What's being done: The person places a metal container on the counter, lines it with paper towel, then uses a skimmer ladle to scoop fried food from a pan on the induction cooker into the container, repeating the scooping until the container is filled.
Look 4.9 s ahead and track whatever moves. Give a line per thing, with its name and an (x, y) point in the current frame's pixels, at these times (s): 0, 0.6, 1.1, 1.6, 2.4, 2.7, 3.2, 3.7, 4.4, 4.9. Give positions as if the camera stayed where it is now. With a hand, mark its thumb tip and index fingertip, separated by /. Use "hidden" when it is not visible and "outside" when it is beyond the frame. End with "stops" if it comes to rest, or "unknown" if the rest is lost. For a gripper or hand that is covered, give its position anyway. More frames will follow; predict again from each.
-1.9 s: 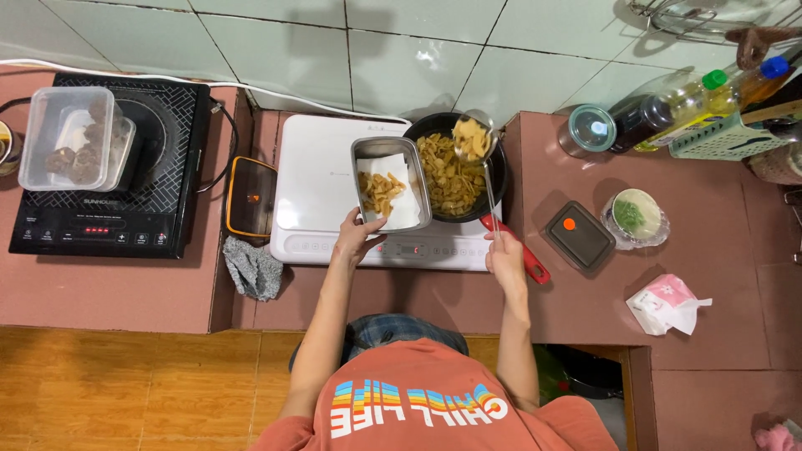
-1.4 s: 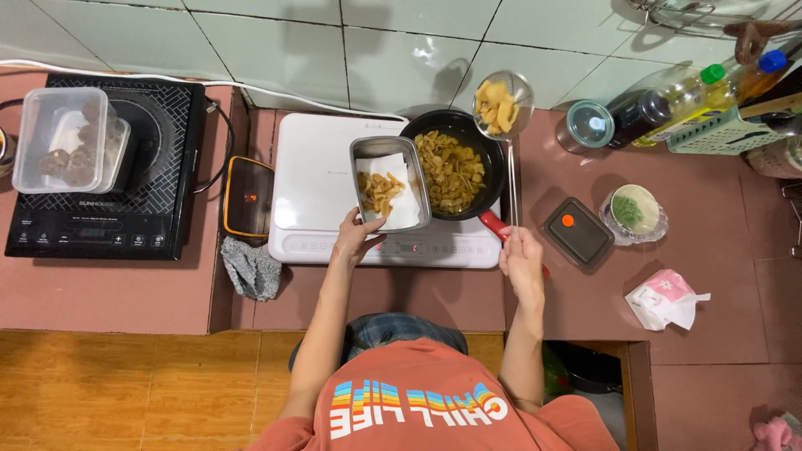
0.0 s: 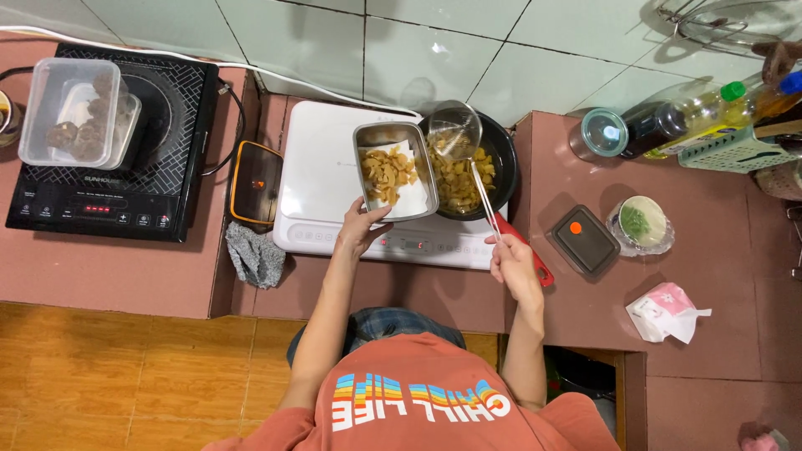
metal skimmer ladle: (467, 157) (497, 187) (463, 185) (458, 178) (473, 164) (480, 165) (503, 153) (504, 155) (497, 158) (495, 158)
right hand: (499, 243)/(487, 243) (501, 255)/(510, 243) (474, 252)/(465, 247) (471, 229)/(461, 232) (495, 226)/(483, 231) (498, 227)/(486, 230) (513, 231)/(499, 233) (515, 232)/(502, 234) (509, 234)/(497, 236) (507, 237)/(494, 236)

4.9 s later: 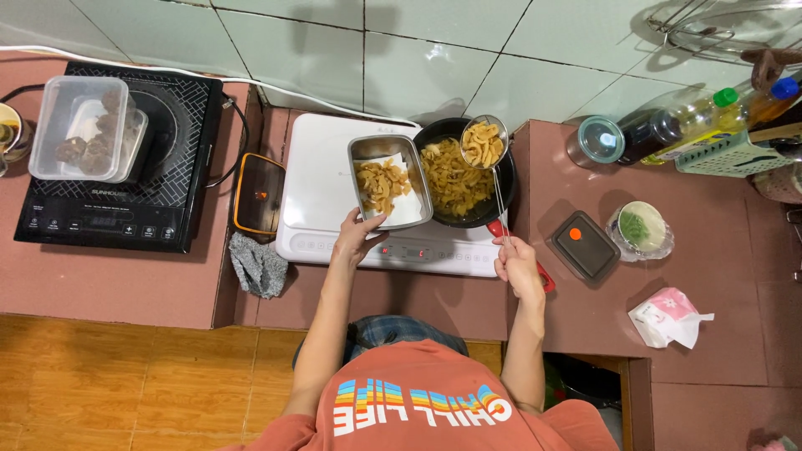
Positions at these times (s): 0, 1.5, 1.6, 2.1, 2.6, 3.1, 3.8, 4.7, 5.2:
metal skimmer ladle: (493, 165) (498, 156) (496, 153) (492, 150) (494, 149) (495, 149) (491, 140) (497, 145) (501, 141)
right hand: (507, 243)/(494, 242) (509, 240)/(496, 239) (508, 238)/(496, 237) (505, 230)/(492, 232) (506, 235)/(494, 232) (506, 235)/(494, 234) (503, 225)/(489, 225) (507, 236)/(494, 234) (507, 234)/(494, 233)

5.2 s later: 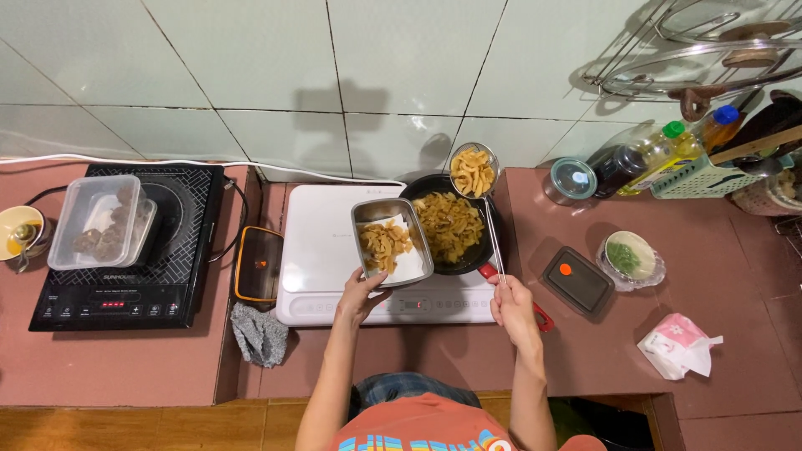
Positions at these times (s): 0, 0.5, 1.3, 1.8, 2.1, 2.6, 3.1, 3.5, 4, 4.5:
rectangular metal container lined with paper towel: (391, 242) (391, 243) (390, 239) (387, 226) (374, 216) (372, 214) (366, 220) (353, 245) (356, 252) (362, 251)
metal skimmer ladle: (482, 197) (475, 197) (463, 225) (402, 238) (393, 230) (385, 222) (433, 211) (470, 209) (449, 219) (444, 237)
left hand: (384, 274)/(373, 265) (384, 276)/(373, 265) (383, 270)/(371, 261) (382, 256)/(373, 252) (372, 250)/(363, 244) (370, 256)/(349, 237) (364, 258)/(349, 245) (354, 280)/(335, 274) (356, 285)/(341, 276) (360, 285)/(344, 277)
right hand: (501, 283)/(489, 282) (494, 282)/(482, 282) (482, 286)/(472, 290) (447, 310)/(448, 304) (439, 309)/(441, 303) (429, 302)/(431, 295) (472, 296)/(461, 296) (483, 276)/(488, 265) (478, 281)/(475, 277) (479, 299)/(471, 292)

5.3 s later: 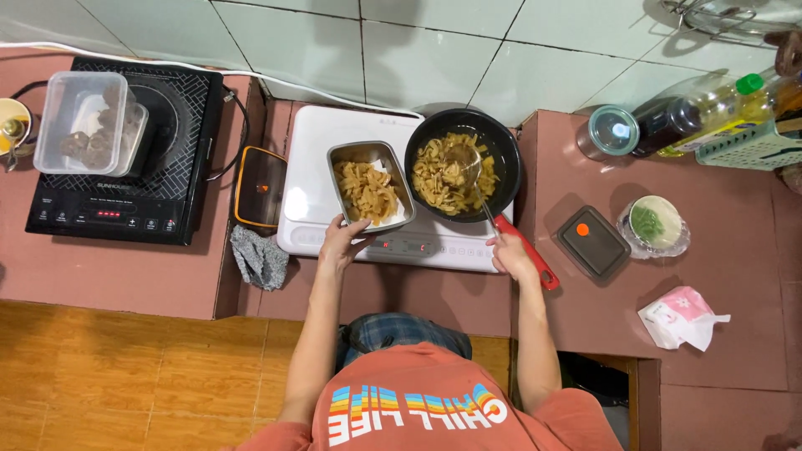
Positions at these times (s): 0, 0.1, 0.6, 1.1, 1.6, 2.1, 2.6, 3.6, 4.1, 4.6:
rectangular metal container lined with paper towel: (371, 187) (371, 186) (372, 185) (376, 184) (376, 186) (375, 185) (383, 187) (391, 174) (399, 171) (398, 170)
metal skimmer ladle: (472, 180) (490, 168) (496, 174) (467, 180) (447, 186) (466, 177) (465, 177) (503, 152) (503, 156) (498, 157)
left hand: (366, 222)/(354, 210) (366, 221)/(354, 211) (369, 220)/(353, 209) (371, 220)/(356, 209) (371, 222)/(359, 211) (370, 221)/(357, 210) (375, 222)/(360, 209) (385, 210)/(375, 200) (395, 208)/(379, 199) (395, 207)/(380, 199)
right hand: (495, 246)/(486, 245) (502, 244)/(493, 237) (501, 247)/(509, 233) (484, 245)/(474, 240) (472, 237)/(462, 243) (491, 236)/(481, 241) (487, 238)/(478, 243) (511, 226)/(499, 231) (510, 229)/(499, 233) (507, 231)/(497, 234)

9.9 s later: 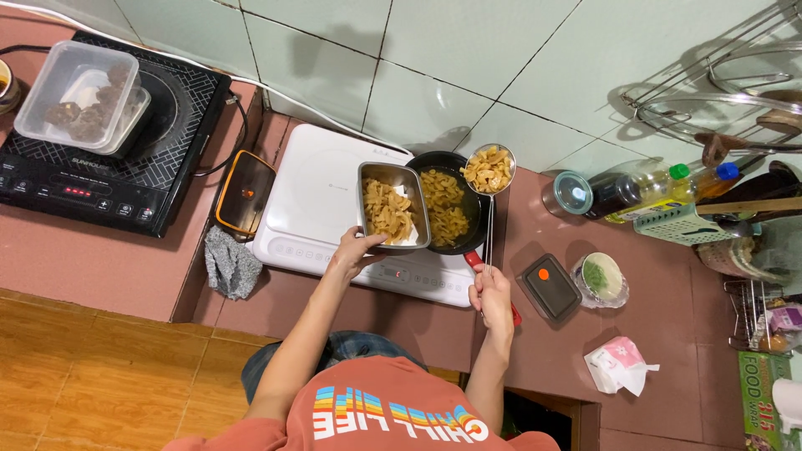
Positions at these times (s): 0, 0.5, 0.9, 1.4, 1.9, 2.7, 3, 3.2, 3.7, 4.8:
rectangular metal container lined with paper towel: (393, 205) (396, 204) (398, 190) (393, 181) (384, 183) (374, 184) (368, 185) (366, 184) (370, 188) (377, 197)
metal skimmer ladle: (490, 194) (488, 198) (460, 191) (422, 193) (481, 200) (440, 223) (433, 219) (430, 218) (449, 210) (490, 194)
left hand: (383, 237)/(366, 227) (384, 234)/(370, 225) (388, 223)/(373, 214) (382, 216)/(367, 204) (376, 217)/(361, 207) (366, 219)/(351, 210) (362, 219)/(347, 211) (359, 219)/(347, 209) (362, 221)/(349, 213) (370, 230)/(354, 220)
right hand: (486, 267)/(474, 268) (483, 270)/(473, 270) (471, 282)/(460, 281) (463, 288)/(461, 284) (493, 272)/(483, 271) (456, 288)/(448, 283) (448, 275)/(439, 275) (446, 268)/(439, 269) (468, 266)/(458, 269) (489, 264)/(480, 265)

